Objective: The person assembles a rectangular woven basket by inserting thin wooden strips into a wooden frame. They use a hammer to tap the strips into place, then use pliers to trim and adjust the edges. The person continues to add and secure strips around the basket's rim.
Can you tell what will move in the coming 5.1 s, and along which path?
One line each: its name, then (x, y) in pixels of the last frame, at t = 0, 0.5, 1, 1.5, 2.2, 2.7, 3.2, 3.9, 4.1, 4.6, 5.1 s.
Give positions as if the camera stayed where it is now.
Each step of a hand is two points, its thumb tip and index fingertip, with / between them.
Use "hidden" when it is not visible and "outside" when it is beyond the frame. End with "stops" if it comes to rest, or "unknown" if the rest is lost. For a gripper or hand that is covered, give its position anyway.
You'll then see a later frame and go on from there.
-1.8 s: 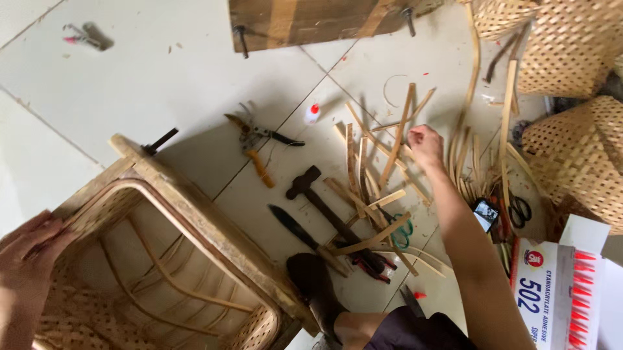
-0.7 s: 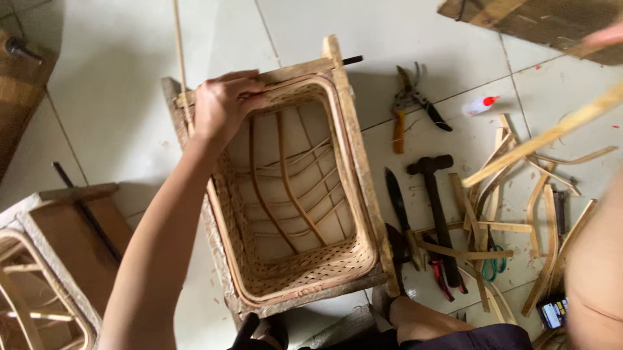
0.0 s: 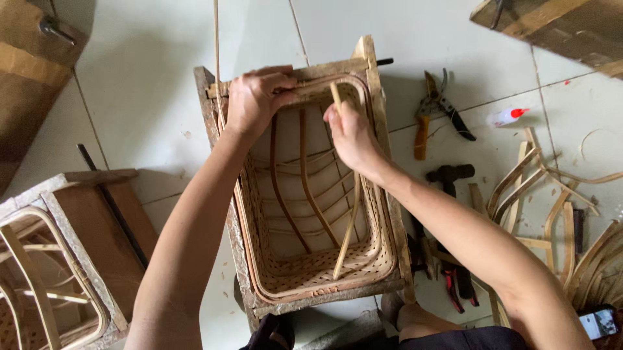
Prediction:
short flat bamboo strip: (355, 182) (351, 183) (341, 178) stops
long bent rattan rim strip: (326, 285) (326, 285) (326, 285) (331, 274) (340, 271) (337, 273) (337, 273) (336, 275) (336, 274) (358, 256) (287, 289)
left hand: (298, 90)/(296, 79) (295, 93)/(293, 78) (278, 276)/(291, 249) (291, 306)/(281, 278) (295, 301)/(285, 276) (299, 302)/(288, 276) (301, 305)/(287, 274) (243, 143)/(202, 108) (241, 118)/(200, 91) (238, 116)/(202, 89) (234, 118)/(197, 87)
right hand: (327, 103)/(322, 113) (326, 117)/(324, 113) (365, 267)/(360, 236) (394, 286)/(386, 256) (237, 69)/(209, 56) (294, 76)/(298, 70) (269, 87)/(275, 86) (259, 86)/(265, 86) (260, 87)/(265, 87) (300, 304)/(313, 277) (288, 297)/(289, 272)

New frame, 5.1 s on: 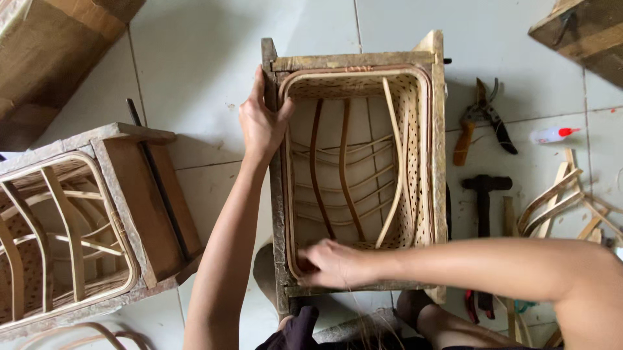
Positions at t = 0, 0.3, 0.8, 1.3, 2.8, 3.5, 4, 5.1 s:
long bent rattan rim strip: (307, 278) (298, 277) (298, 277) (353, 278) (363, 288) (362, 289) (362, 291) (358, 293)
pruning shears with orange and black handles: (481, 113) (481, 113) (481, 113) (481, 113) (481, 113) (481, 113) (481, 113) (510, 118)
left hand: (285, 101)/(255, 65) (284, 102)/(255, 65) (283, 102)/(254, 65) (283, 102)/(259, 64) (283, 119)/(254, 83) (291, 113)/(263, 76) (349, 100)/(349, 88) (347, 95)/(342, 89)
right hand: (311, 286)/(312, 262) (293, 290)/(302, 251) (293, 293)/(293, 272) (418, 289)/(412, 263) (363, 94)/(372, 91) (357, 88)/(369, 85) (359, 98)/(370, 87) (492, 106)/(500, 96)

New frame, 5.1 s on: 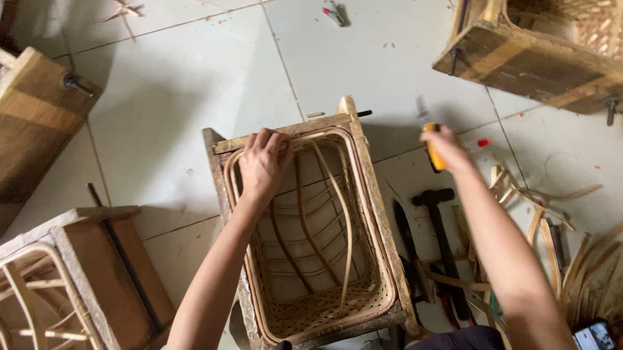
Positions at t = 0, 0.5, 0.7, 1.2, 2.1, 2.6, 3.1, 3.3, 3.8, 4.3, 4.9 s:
short flat bamboo strip: (349, 224) (349, 224) (349, 224) (349, 224) (349, 224) (349, 224) (349, 224) (349, 224) (348, 229) (350, 220) (419, 165)
pruning shears with orange and black handles: (431, 138) (331, 198) (322, 188) (313, 181) (312, 176) (310, 178) (423, 162) (423, 180) (415, 172) stops
left hand: (288, 143)/(283, 139) (292, 142)/(288, 135) (291, 142)/(287, 134) (291, 144)/(287, 134) (280, 142)/(275, 130) (281, 139)/(278, 127) (284, 141)/(297, 139) (279, 142)/(294, 140) stops
right hand: (416, 131)/(422, 121) (324, 218)/(325, 206) (312, 208)/(323, 208) (306, 197)/(316, 201) (296, 186)/(312, 198) (293, 185)/(301, 198) (406, 156)/(431, 141) (411, 184)/(437, 162) (323, 161)/(322, 142) (324, 154)/(325, 157) (334, 138)/(330, 130)

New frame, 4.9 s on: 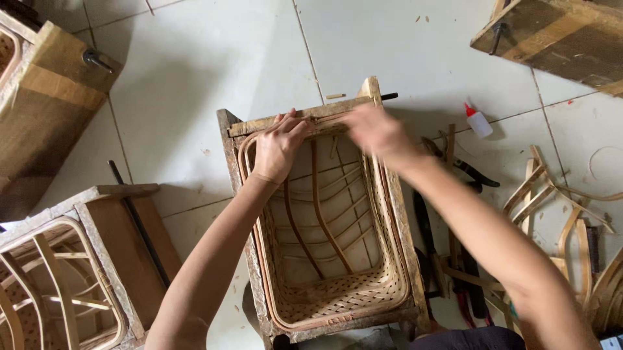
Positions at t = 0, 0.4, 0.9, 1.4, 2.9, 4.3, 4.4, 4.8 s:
left hand: (299, 126)/(307, 124) (310, 135)/(315, 129) (308, 146)/(308, 130) (309, 148)/(315, 139) (316, 147)/(312, 143) (325, 129)/(304, 139) (325, 129)/(311, 133) (326, 134)/(322, 125)
right hand: (355, 123)/(351, 114) (321, 122)/(320, 119) (328, 120)/(326, 124) (324, 129)/(323, 126) (364, 134)/(370, 114) (258, 238)/(262, 229) (255, 236)/(255, 224) (257, 250)/(268, 244)

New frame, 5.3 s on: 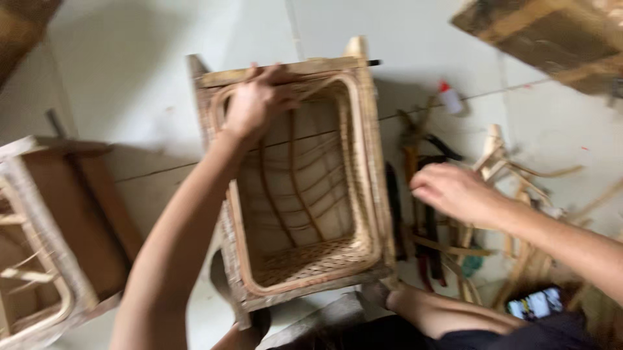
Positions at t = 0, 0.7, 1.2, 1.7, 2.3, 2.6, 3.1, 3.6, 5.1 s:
dark ball-peen hammer: (431, 224) (441, 215) (463, 186) (327, 254) (316, 266) (351, 234) (414, 248) (458, 204) (418, 221)
left hand: (295, 105)/(293, 95) (290, 109)/(284, 101) (291, 104)/(288, 96) (301, 93)/(291, 94) (290, 87)/(293, 90) (302, 98)/(294, 92) (297, 100)/(294, 93) (293, 103)/(292, 92) (297, 98)/(292, 91)
right hand: (417, 201)/(417, 195) (416, 186)/(423, 178) (452, 169)/(463, 165) (320, 262)/(311, 229) (311, 277)/(299, 245) (353, 246)/(320, 223) (408, 249)/(364, 229) (445, 209)/(457, 186) (265, 187)/(270, 182)

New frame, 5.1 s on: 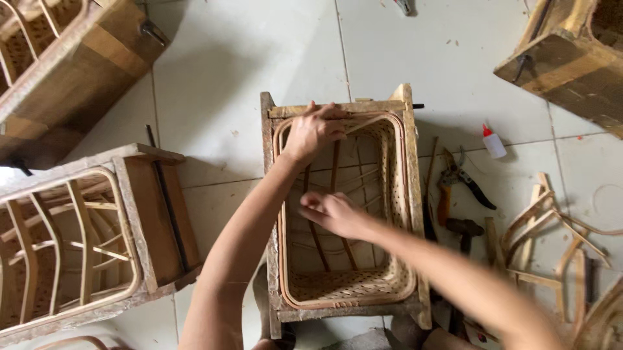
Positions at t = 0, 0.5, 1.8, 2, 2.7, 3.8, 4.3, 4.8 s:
long bent rattan rim strip: (349, 300) (345, 301) (338, 309) stops
right hand: (307, 214)/(312, 211) (281, 207)/(277, 197) (418, 176)/(398, 159) (413, 174)/(399, 158) (409, 181)/(395, 163) (289, 197)/(298, 205) (280, 203)/(274, 199) (405, 181)/(394, 166)

